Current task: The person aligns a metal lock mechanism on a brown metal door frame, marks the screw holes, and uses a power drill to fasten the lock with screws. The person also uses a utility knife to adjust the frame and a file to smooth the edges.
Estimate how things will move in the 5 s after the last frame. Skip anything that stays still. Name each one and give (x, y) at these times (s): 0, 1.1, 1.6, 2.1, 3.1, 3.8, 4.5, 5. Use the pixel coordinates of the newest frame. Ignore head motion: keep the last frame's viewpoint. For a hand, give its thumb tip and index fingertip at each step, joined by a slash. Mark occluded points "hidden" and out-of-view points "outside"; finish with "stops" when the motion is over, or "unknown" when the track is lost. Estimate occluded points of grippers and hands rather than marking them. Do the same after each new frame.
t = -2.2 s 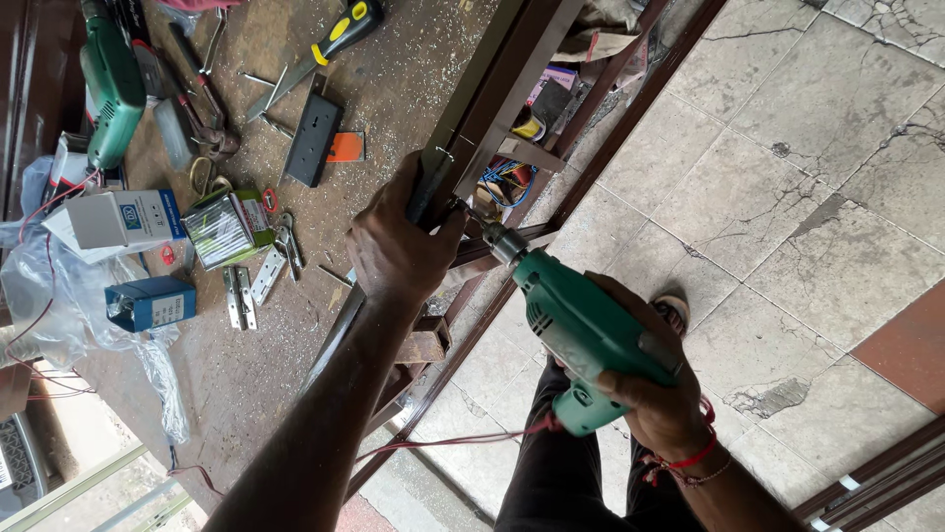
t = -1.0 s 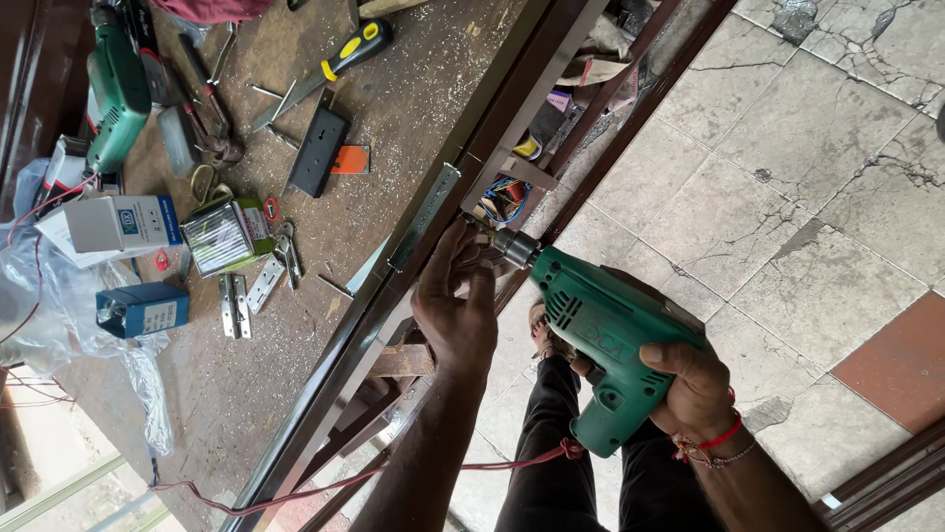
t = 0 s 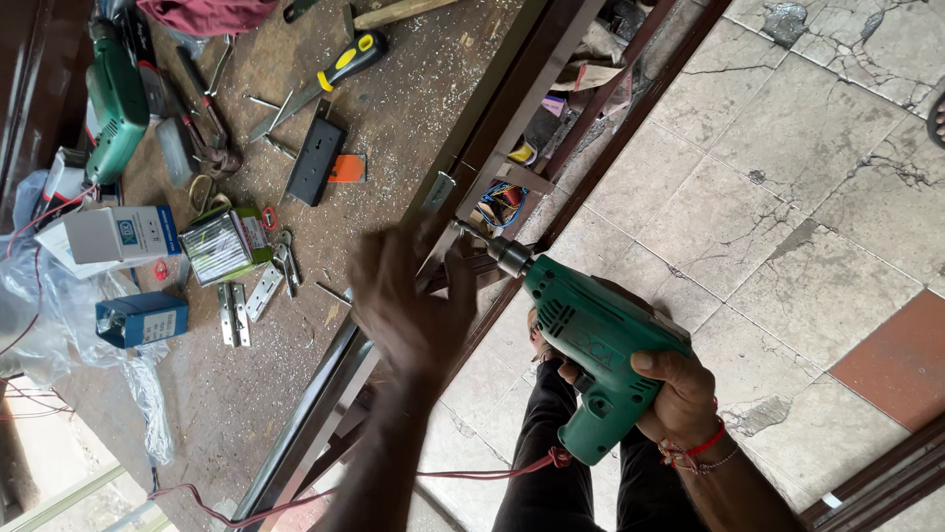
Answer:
green corded power drill: (598, 337) (609, 330) (608, 335) (610, 335) (617, 340) (608, 341) (603, 338) (610, 334)
thin metal pin: (334, 294) (340, 292) (374, 254) hidden hidden hidden hidden hidden
left hand: (446, 251)/(441, 229) (342, 293)/(339, 281) (391, 235)/(399, 229) (404, 232)/(423, 232) (419, 234)/(432, 237) (428, 234)/(430, 237) (452, 294)/(428, 239) (410, 232)/(429, 231)
right hand: (642, 360)/(593, 293) (654, 350)/(603, 284) (649, 359)/(605, 285) (648, 354)/(609, 291) (660, 360)/(615, 296) (645, 361)/(607, 296) (624, 373)/(608, 291) (632, 362)/(605, 283)

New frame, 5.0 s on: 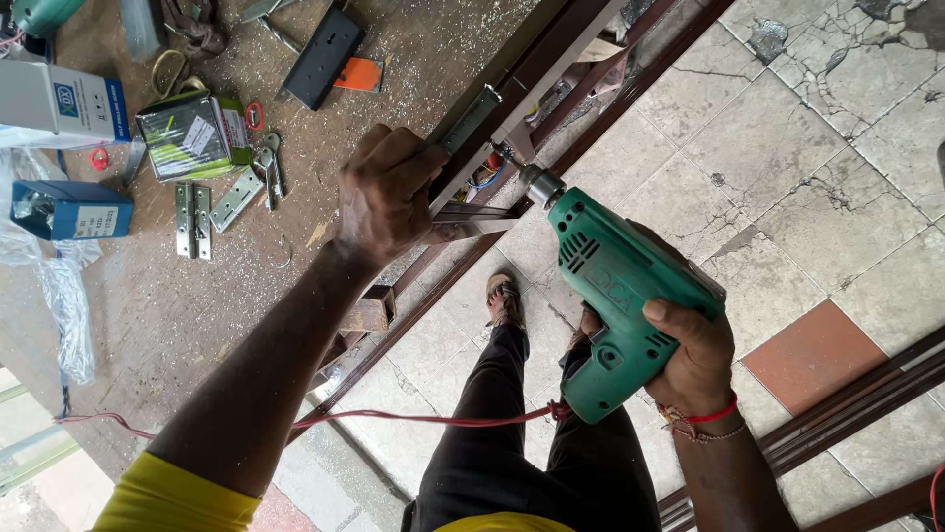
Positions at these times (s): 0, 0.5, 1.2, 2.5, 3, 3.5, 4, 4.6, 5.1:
green corded power drill: (623, 284) (622, 290) (674, 330) (580, 386) (585, 367) (651, 370) (654, 339) (652, 349) (604, 288)
left hand: (424, 156)/(444, 159) (402, 144)/(420, 146) (435, 214)/(439, 197) (506, 286)/(486, 297) (505, 279)/(490, 288) (565, 292)/(562, 290) (507, 156)/(528, 163) (507, 178)/(519, 186) (480, 156)/(427, 75)
right hand: (647, 310)/(620, 237) (664, 312)/(616, 244) (721, 371)/(655, 297) (609, 364)/(590, 350) (607, 354)/(594, 339) (651, 363)/(635, 321) (677, 405)/(665, 296) (673, 408)/(657, 297) (613, 354)/(616, 256)

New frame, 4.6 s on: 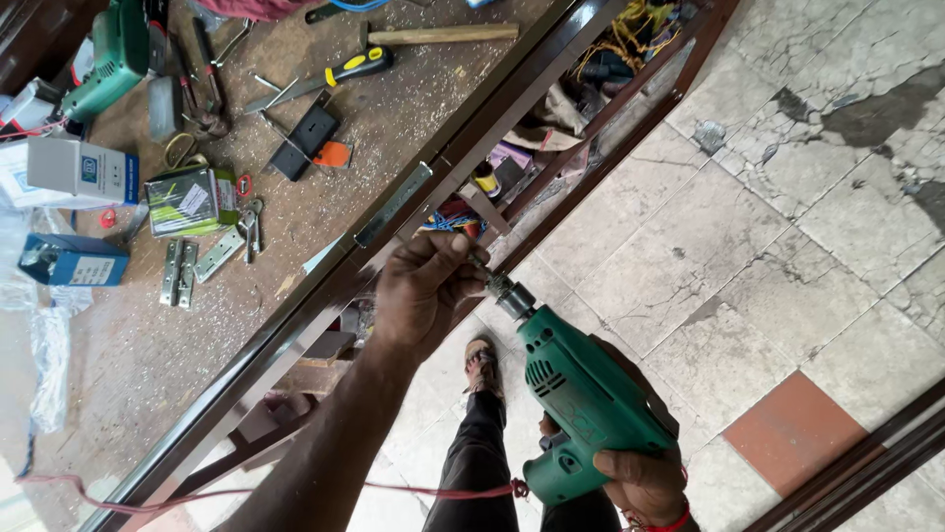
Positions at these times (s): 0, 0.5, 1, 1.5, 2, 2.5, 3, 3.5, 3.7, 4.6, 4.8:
green corded power drill: (585, 396) (545, 341) (536, 330) (535, 330) (532, 333) (536, 331) (542, 336) (540, 331) (523, 340) (538, 336) (563, 314)
left hand: (456, 242)/(466, 249) (443, 227)/(399, 162) (428, 225)/(400, 167) (427, 226)/(399, 166) (427, 225)/(396, 168) (426, 227)/(399, 167) (425, 228)/(399, 169) (420, 222)/(401, 171) (417, 224)/(398, 172) (413, 216)/(385, 163) (433, 239)/(439, 231)
right hand: (599, 449)/(592, 349) (551, 401)/(557, 313) (540, 387)/(544, 295) (537, 383)/(545, 296) (540, 383)/(545, 297) (544, 386)/(544, 294) (555, 385)/(550, 311) (559, 383)/(544, 296) (529, 403)/(532, 304) (555, 375)/(544, 302) (584, 334)/(548, 291)

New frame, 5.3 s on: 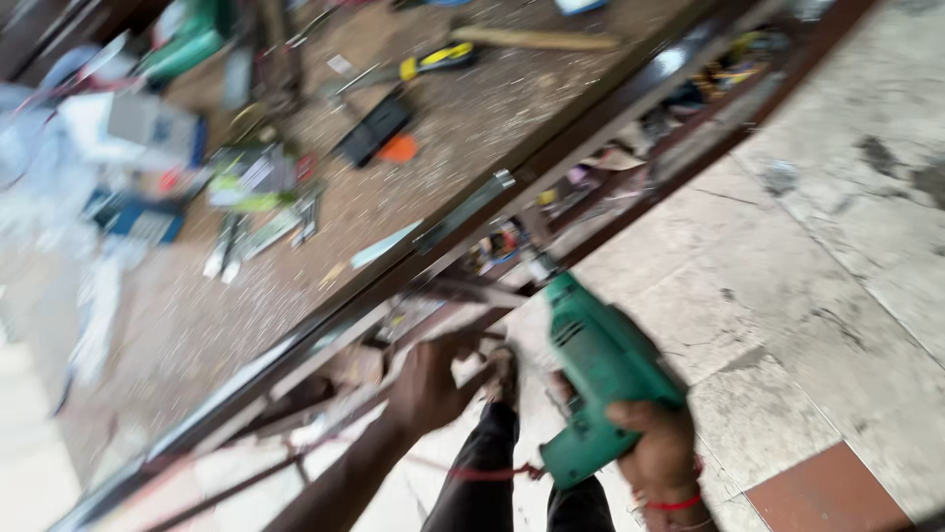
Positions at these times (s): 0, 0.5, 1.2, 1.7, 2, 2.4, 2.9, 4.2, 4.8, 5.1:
green corded power drill: (605, 362) (638, 331) (624, 345) (581, 356) (603, 353) (586, 369) (586, 363) (595, 363) (586, 362) (574, 360)
left hand: (491, 370)/(481, 336) (62, 486)/(62, 494) (434, 434)/(453, 408) (499, 209)/(510, 211) (504, 214)/(514, 215) (507, 233)/(521, 226) (503, 228)/(515, 221) (478, 232)/(446, 204) stops
right hand: (620, 407)/(607, 327) (642, 356)/(591, 315) (655, 388)/(618, 315) (591, 412)/(606, 319) (618, 404)/(604, 308) (582, 435)/(615, 336) (586, 427)/(606, 336) (620, 410)/(588, 317) (591, 426)/(599, 326) (572, 426)/(593, 322)

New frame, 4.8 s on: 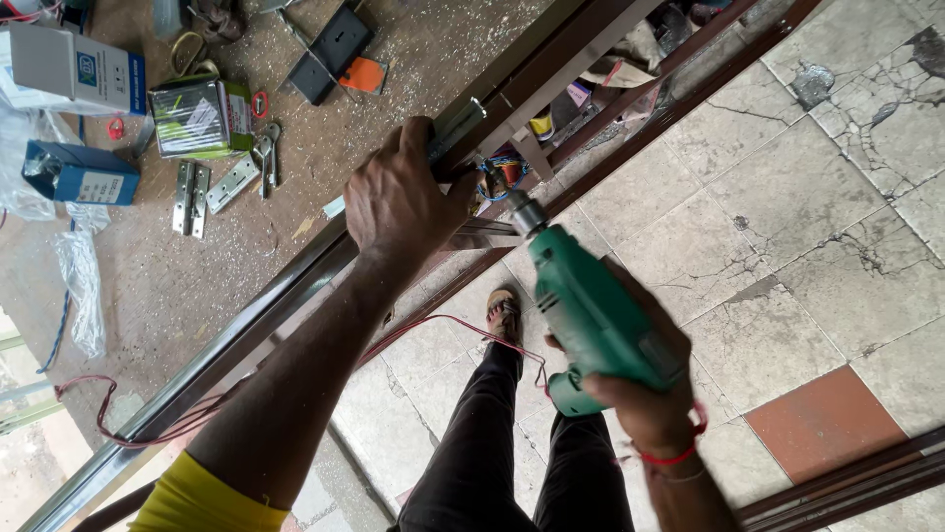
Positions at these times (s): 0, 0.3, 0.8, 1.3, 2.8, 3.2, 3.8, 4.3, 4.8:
green corded power drill: (596, 313) (582, 312) (587, 307) (606, 306) (545, 329) (500, 332) (489, 335) (677, 235) (585, 314)
right hand: (601, 383)/(611, 272) (580, 383)/(604, 268) (588, 374)/(601, 275) (621, 360)/(603, 262) (531, 390)/(571, 282) (473, 392)/(532, 300) (457, 384)/(527, 307) (713, 281)/(657, 178) (586, 374)/(608, 266)

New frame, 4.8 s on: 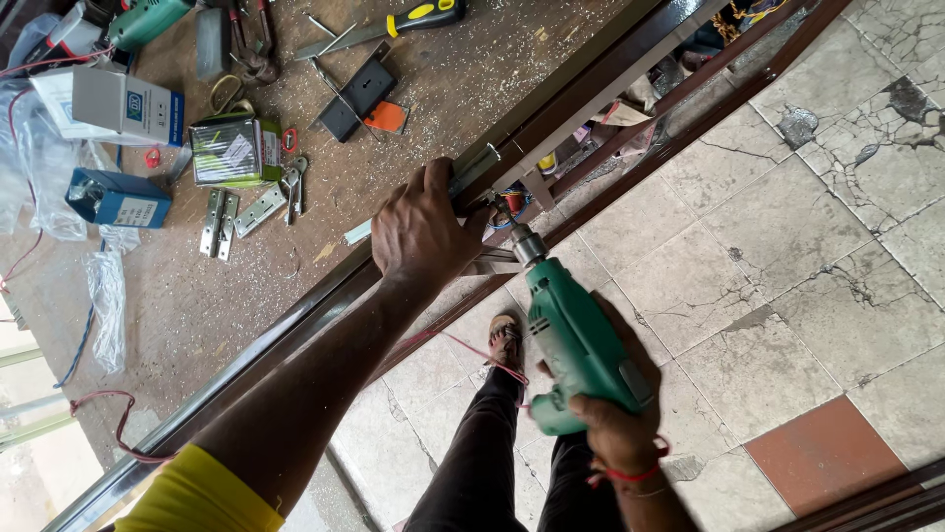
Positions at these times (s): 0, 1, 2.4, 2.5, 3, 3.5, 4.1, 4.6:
green corded power drill: (583, 340) (517, 355) (618, 322) (575, 337) (598, 326) (608, 329) (648, 349) (673, 383)
left hand: (488, 211)/(444, 180) (485, 211)/(446, 176) (482, 204)/(465, 165) (486, 206)/(464, 167) (479, 200)/(459, 158) (498, 209)/(509, 205) (506, 187)/(517, 190) (507, 184)/(517, 182)
right hand: (584, 396)/(605, 296) (499, 409)/(559, 335) (616, 375)/(621, 267) (573, 394)/(605, 296) (616, 386)/(600, 284) (650, 348)/(600, 287) (681, 382)/(649, 305) (708, 418)/(674, 343)

